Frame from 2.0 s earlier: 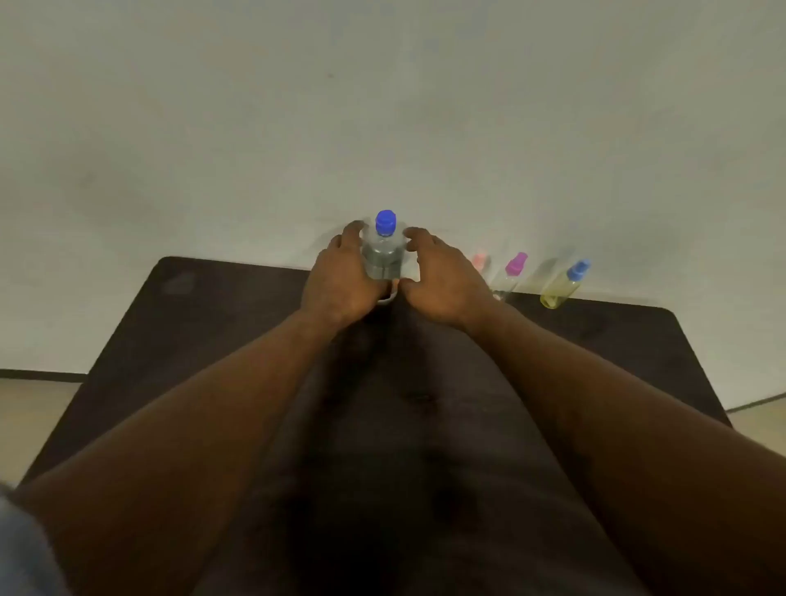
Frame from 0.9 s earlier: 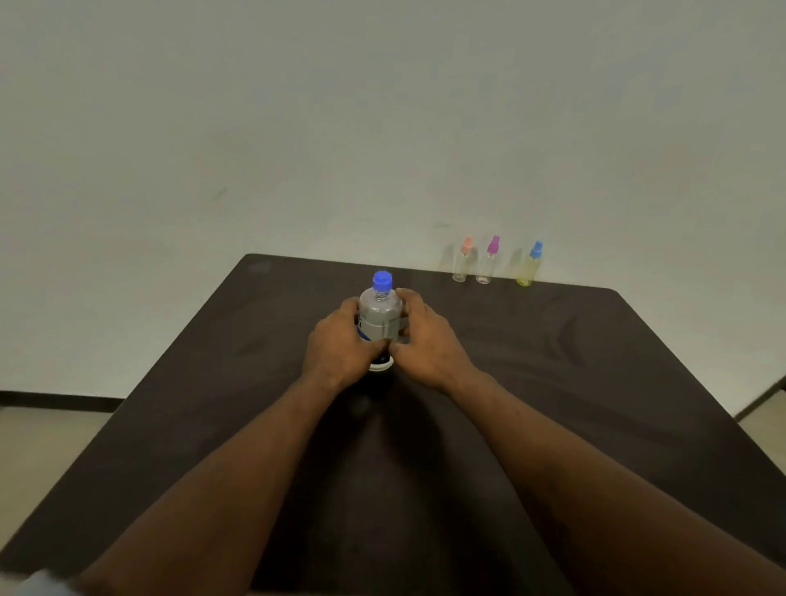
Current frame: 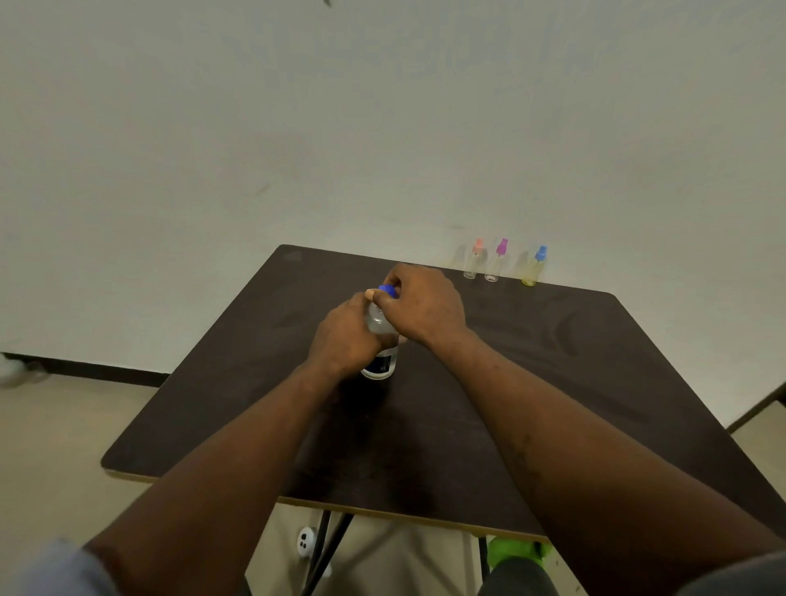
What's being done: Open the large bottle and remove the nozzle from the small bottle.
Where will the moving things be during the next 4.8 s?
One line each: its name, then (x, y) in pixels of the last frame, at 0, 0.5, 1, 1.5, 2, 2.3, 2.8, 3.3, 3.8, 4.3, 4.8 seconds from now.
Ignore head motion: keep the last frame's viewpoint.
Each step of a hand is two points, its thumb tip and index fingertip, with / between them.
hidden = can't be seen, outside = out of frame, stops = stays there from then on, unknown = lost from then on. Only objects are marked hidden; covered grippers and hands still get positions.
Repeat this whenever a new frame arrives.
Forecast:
blue screw cap: (387, 291) (413, 279) (486, 326) (464, 336) (441, 346) (430, 351) stops
small clear bottle: (473, 265) (473, 265) (473, 265) (473, 265) (473, 265) (473, 265) (473, 265) (485, 273) (499, 281) (507, 282) (514, 305)
peach spray nozzle with tube: (478, 247) (478, 247) (478, 247) (478, 247) (478, 247) (478, 247) (478, 247) (478, 247) (505, 267) (511, 266) (520, 286)
clear spray bottle with purple nozzle: (497, 261) (497, 261) (497, 261) (497, 261) (497, 261) (497, 261) (497, 261) (497, 261) (516, 273) (520, 272) (530, 294)
yellow spray bottle with blue nozzle: (536, 267) (536, 267) (536, 267) (536, 267) (536, 267) (536, 267) (536, 267) (536, 267) (536, 267) (539, 263) (549, 309)
left hand: (401, 335)/(377, 299) (409, 333)/(372, 284) (468, 328)/(465, 281) (494, 321)/(503, 297) (454, 310)/(459, 291) (503, 310)/(498, 291) (488, 272)/(464, 254) (514, 253)/(483, 245) (523, 277)/(511, 276) (526, 279)/(514, 276) (536, 300)/(527, 296)
right hand: (373, 289)/(388, 290) (398, 272)/(414, 286) (480, 327)/(482, 316) (457, 360)/(461, 359) (491, 355)/(499, 346) (574, 351)/(576, 353) (566, 344)/(576, 358) (563, 344)/(573, 356) (550, 320)/(563, 337) (525, 268)/(535, 265) (538, 313)/(539, 305)

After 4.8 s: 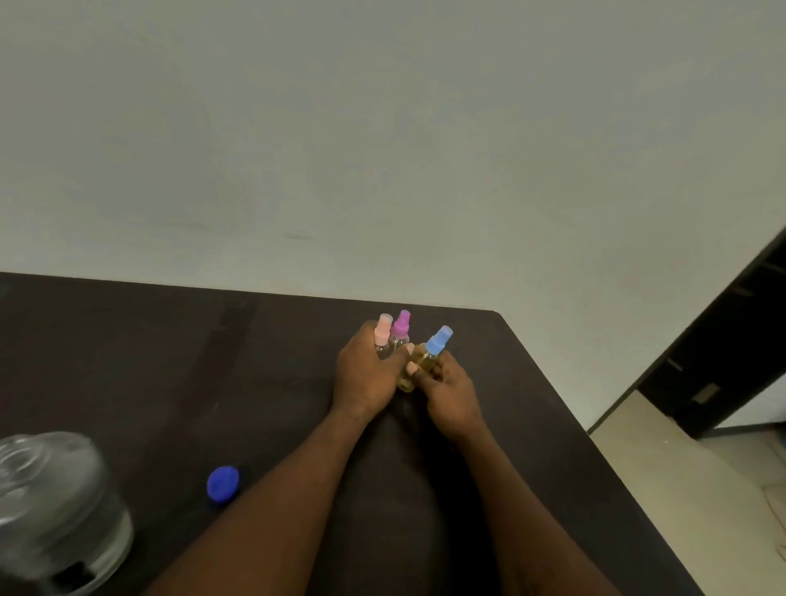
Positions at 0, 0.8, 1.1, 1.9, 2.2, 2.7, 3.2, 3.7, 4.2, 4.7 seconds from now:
small clear bottle: (381, 351) outside outside outside outside outside outside outside outside outside
peach spray nozzle with tube: (383, 329) (304, 574) (309, 563) (306, 554) (307, 556) (307, 557) (305, 561) (305, 561) (291, 562) outside
clear spray bottle with purple nozzle: (399, 337) (338, 589) (341, 595) (440, 478) (438, 479) (419, 505) (414, 518) stops
yellow spray bottle with blue nozzle: (425, 358) (384, 583) outside (455, 506) (450, 508) (453, 515) (464, 519) (463, 505) (460, 561) (460, 561)
left hand: (408, 346)/(395, 341) outside/(331, 562) outside/(332, 571) outside/(322, 562) outside/(324, 559) outside/(324, 562) outside/(325, 567) outside/(325, 565) outside/(310, 556) outside
right hand: (411, 364)/(411, 352) outside/(370, 583) outside/(370, 537) (407, 520)/(433, 475) (399, 528)/(429, 484) (403, 526)/(426, 503) (417, 519)/(453, 530) (400, 520)/(453, 487) (479, 554)/(510, 544) outside

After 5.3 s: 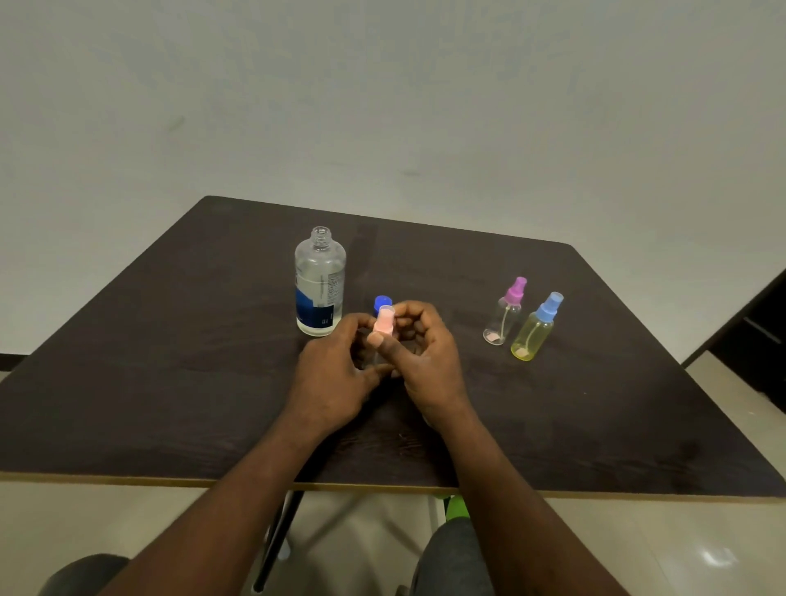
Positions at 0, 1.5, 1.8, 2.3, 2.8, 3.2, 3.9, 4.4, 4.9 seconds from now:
small clear bottle: (375, 354) (376, 352) (377, 353) (378, 346) (379, 346) (380, 346) (380, 345) (375, 341) (392, 340)
peach spray nozzle with tube: (384, 322) (383, 324) (386, 323) (400, 314) (481, 292) (425, 312) (422, 307) stops
left hand: (391, 368)/(380, 322) (391, 369)/(375, 345) (396, 370)/(374, 343) (400, 369)/(374, 345) (404, 369)/(374, 346) (405, 368)/(374, 344) (404, 367)/(375, 340) (394, 360)/(370, 339) (385, 366)/(358, 324)
right hand: (374, 334)/(388, 318) (381, 334)/(386, 315) (387, 331)/(389, 321) (396, 327)/(392, 306) (473, 299)/(468, 288) (435, 310)/(431, 299) (421, 277)/(419, 236) (395, 332)/(387, 332) (386, 346)/(390, 336)

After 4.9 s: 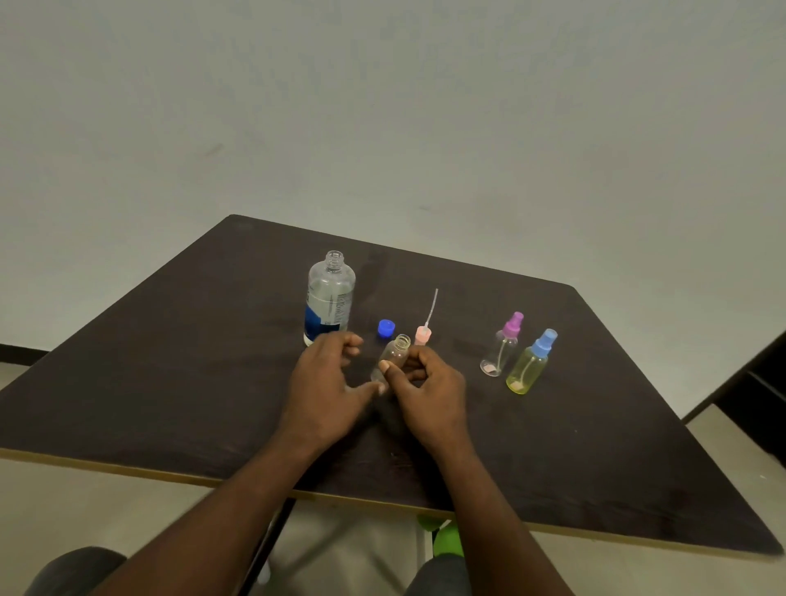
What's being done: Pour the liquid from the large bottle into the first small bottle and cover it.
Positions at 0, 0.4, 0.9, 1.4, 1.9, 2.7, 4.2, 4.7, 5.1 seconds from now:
large clear bottle with blue label: (329, 300) (329, 300) (328, 301) (348, 313) (352, 318) (348, 315) stops
small clear bottle: (392, 361) (387, 354) (387, 355) (401, 339) (402, 339) (406, 342) (399, 352) stops
left hand: (382, 386)/(361, 343) (327, 325)/(276, 292) (353, 320)/(316, 289) (361, 339)/(331, 293) (357, 343)/(334, 294) (342, 338)/(333, 287) (332, 331)/(333, 284) stops
right hand: (385, 367)/(390, 357) (376, 368)/(393, 360) (377, 366)/(393, 350) (391, 354)/(405, 335) (394, 354)/(411, 327) (398, 355)/(416, 331) (390, 364)/(405, 343) stops

